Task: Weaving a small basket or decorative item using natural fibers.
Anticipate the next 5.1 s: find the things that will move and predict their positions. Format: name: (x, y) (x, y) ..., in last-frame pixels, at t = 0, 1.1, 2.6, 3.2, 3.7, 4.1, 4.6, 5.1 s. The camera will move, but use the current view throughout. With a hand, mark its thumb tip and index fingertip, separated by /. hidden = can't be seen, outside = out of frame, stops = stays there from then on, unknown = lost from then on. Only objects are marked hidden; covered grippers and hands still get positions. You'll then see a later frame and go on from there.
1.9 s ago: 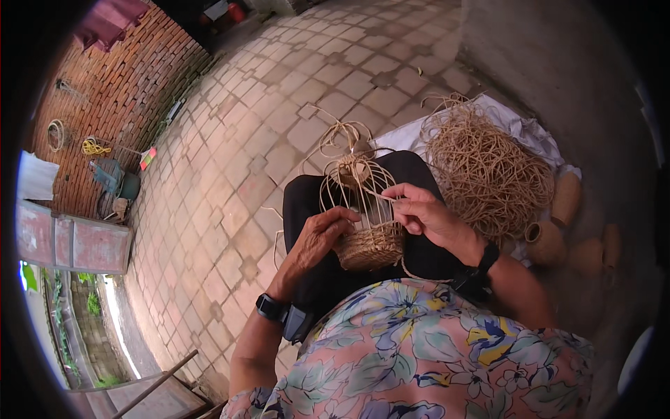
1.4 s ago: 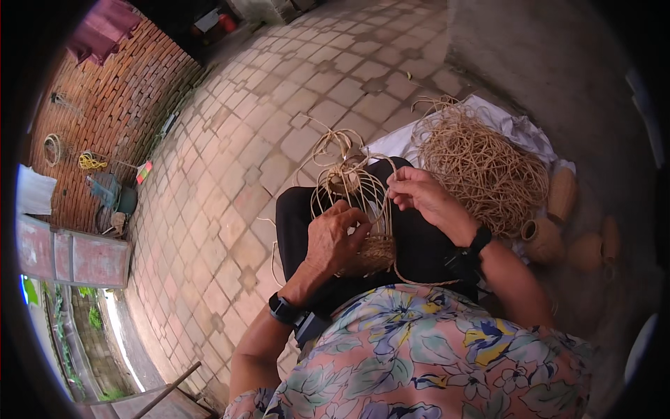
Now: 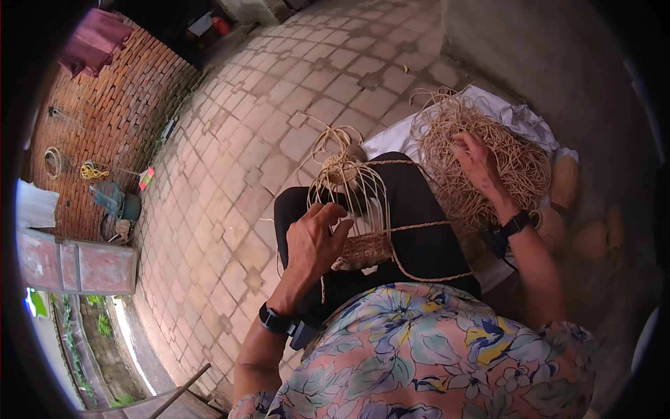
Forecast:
twisted fiber weaving cord: (421, 225) (397, 243) (356, 206) (403, 189) (361, 166) (377, 214) (425, 191) (418, 216)
left hand: (346, 220)/(341, 211) (352, 236)/(360, 224) (341, 240)/(343, 232) (371, 232)/(369, 229) (361, 228)/(359, 222) (366, 252)/(355, 233) (344, 226)/(345, 216) (343, 232)/(348, 225)
right hand: (454, 147)/(456, 138) (389, 238)/(391, 230) (358, 219)/(353, 200) (409, 177)/(408, 180) (358, 187)/(359, 188) (390, 224)/(375, 207) (490, 162)/(494, 144) (478, 143)/(482, 138)

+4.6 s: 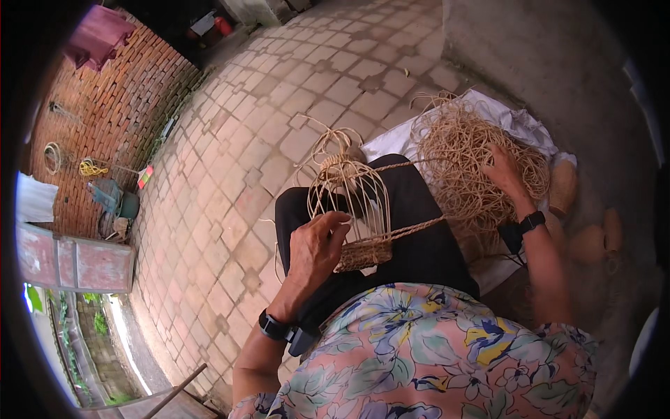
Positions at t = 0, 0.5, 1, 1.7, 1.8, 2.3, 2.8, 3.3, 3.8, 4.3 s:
twisted fiber weaving cord: (424, 194) (417, 218) (391, 227) (400, 162) (401, 163) (398, 206) (373, 177) (391, 210) (415, 200) (353, 186)
left hand: (344, 226)/(346, 217) (343, 233)/(348, 226) (352, 242)/(347, 238) (354, 233)/(350, 230) (354, 234)/(349, 231) (354, 226)/(352, 219) (355, 228)/(359, 221) (331, 217)/(331, 208) (366, 223)/(372, 213) (347, 225)/(345, 213)
right hand: (489, 165)/(492, 147) (477, 146)/(481, 141) (387, 250)/(393, 241) (349, 206)/(351, 201) (349, 207)/(349, 199) (409, 215)/(406, 222) (371, 186)/(374, 188) (399, 213)/(390, 206) (422, 178)/(421, 186) (358, 181)/(357, 177)

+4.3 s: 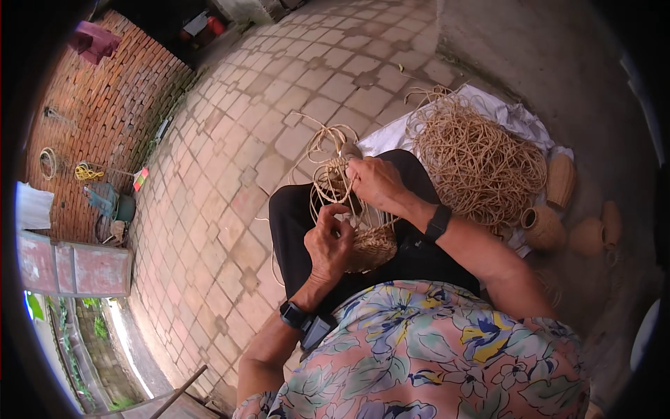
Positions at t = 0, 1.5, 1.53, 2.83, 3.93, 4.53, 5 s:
partly woven basket: (360, 225) (354, 224) (353, 224) (354, 219) (358, 221) (358, 211) (355, 207)
twisted fiber weaving cord: (349, 183) (362, 230) (362, 231) (386, 197) (345, 179) (400, 206) (361, 177)
left hand: (343, 223)/(341, 211) (350, 223)/(352, 217) (352, 224)/(354, 219) (343, 238)/(346, 234) (349, 227)/(346, 224) (363, 226)/(360, 218) (369, 221)/(363, 221)
right hand: (353, 178)/(352, 174) (378, 236)/(376, 233) (381, 240)/(380, 236) (388, 201)/(381, 207) (352, 182)/(349, 171) (412, 190)/(410, 200) (359, 183)/(365, 184)

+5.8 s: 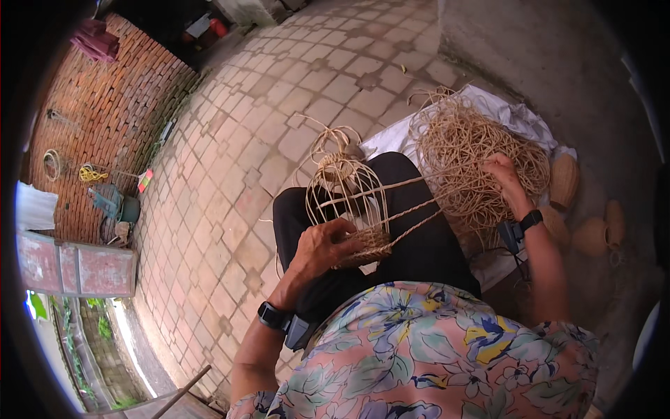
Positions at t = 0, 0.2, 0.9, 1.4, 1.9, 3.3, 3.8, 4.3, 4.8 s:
twisted fiber weaving cord: (429, 199) (421, 206) (381, 161) (356, 173) (401, 186) (419, 212) (370, 266) (413, 195) (369, 215)
left hand: (360, 245)/(352, 233) (357, 238)/(350, 227) (373, 222)/(370, 222) (347, 233)/(346, 228) (357, 226)/(354, 214) (325, 224)/(324, 211) (353, 222)/(361, 213) (350, 226)/(355, 220) (352, 236)/(355, 229)
right hand: (490, 164)/(492, 164) (517, 153)/(526, 164) (369, 182)/(368, 185) (354, 184)/(350, 176) (407, 193)/(404, 203) (488, 165)/(499, 170) (389, 278)/(385, 273) (467, 167)/(462, 155) (374, 213)/(377, 211)

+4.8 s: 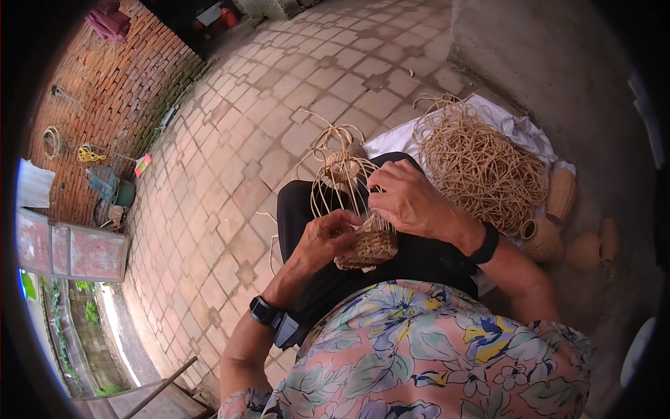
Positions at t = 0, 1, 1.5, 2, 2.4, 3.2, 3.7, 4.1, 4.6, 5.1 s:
twisted fiber weaving cord: (374, 213) (393, 205) (400, 165) (372, 197) (393, 199) (376, 151) (436, 211) (401, 219) (398, 203) (369, 172)
left hand: (353, 233)/(357, 226) (359, 234)/(359, 227) (356, 231)/(352, 226) (336, 225)/(348, 216) (357, 217)/(359, 213) (357, 223)/(355, 217) (360, 239)/(354, 237) (368, 228)/(367, 224) (374, 222)/(371, 222) (367, 225)/(364, 222)
right hand: (378, 211)/(381, 208) (398, 202)/(392, 213) (343, 192)/(346, 189) (385, 201)/(374, 193) (408, 202)/(404, 206) (363, 192)/(364, 180) (505, 174)/(502, 177) (421, 213)/(422, 208) (400, 192)/(395, 202) (368, 194)/(366, 195)

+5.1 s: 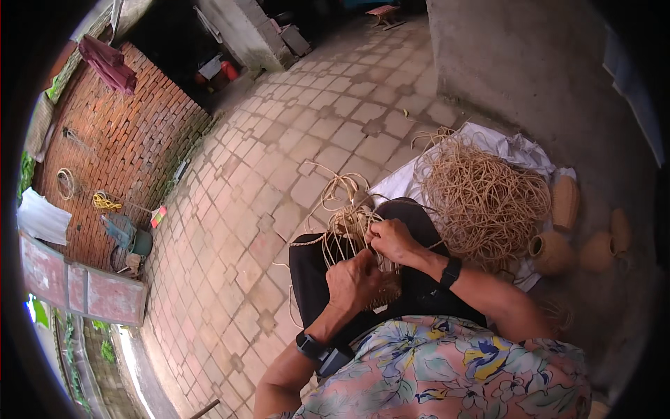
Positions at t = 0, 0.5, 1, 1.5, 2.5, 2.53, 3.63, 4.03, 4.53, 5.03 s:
partly woven basket: (360, 257) (366, 264) (366, 260) (362, 259) (358, 253) (358, 253) (359, 260) (362, 261) (364, 261) (370, 270)
twisted fiber weaving cord: (371, 218) (405, 233) (376, 219) (382, 251) (395, 237) (396, 237) (411, 256) (387, 254) (416, 297) (358, 219)
left hand: (372, 267)/(370, 265) (359, 277)/(362, 272) (364, 271)/(369, 276) (348, 275)/(354, 284) (378, 266)/(382, 257) (379, 267)/(382, 258) (342, 269)/(343, 267) (355, 272)/(352, 274) (359, 274)/(355, 279) (360, 273)/(352, 280)
right hand: (371, 239)/(370, 239) (410, 244)/(405, 251) (375, 221)/(377, 220) (395, 250)/(385, 243) (403, 241)/(413, 240) (404, 240)/(415, 240) (438, 225)/(431, 217) (394, 263)/(392, 257) (401, 265)/(403, 273) (359, 249)/(360, 244)

